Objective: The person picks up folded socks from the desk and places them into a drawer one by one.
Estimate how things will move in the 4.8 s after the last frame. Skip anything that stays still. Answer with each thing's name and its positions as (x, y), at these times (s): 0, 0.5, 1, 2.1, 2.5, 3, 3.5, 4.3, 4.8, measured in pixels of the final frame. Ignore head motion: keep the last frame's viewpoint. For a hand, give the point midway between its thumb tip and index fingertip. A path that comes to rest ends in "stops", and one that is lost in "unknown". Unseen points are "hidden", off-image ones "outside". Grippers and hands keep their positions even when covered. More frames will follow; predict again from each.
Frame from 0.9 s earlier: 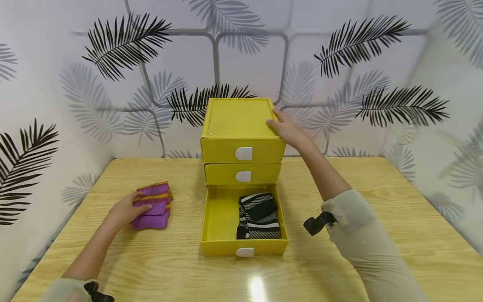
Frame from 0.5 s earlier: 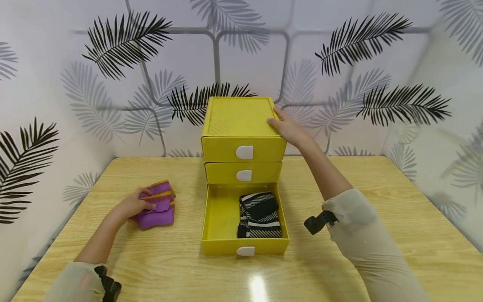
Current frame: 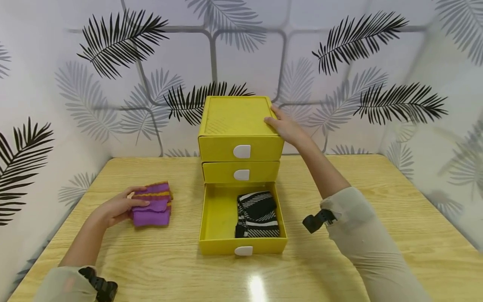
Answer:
folded purple socks with orange stripes: (152, 206) (153, 206) (159, 207) (178, 208) (199, 211) (227, 212) (229, 213) (235, 215) (226, 215)
left hand: (158, 192) (160, 193) (160, 193) (176, 194) (195, 196) (220, 197) (224, 200) (239, 209) (263, 249)

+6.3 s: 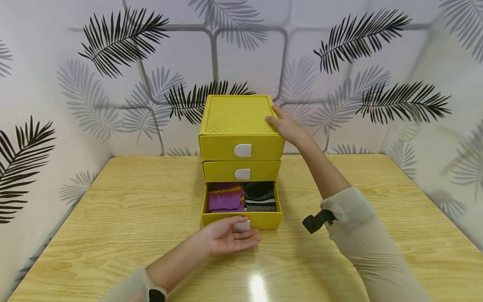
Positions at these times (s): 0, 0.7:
yellow drawer with white pull tab: (241, 213) (241, 201)
left hand: (249, 214) (249, 202)

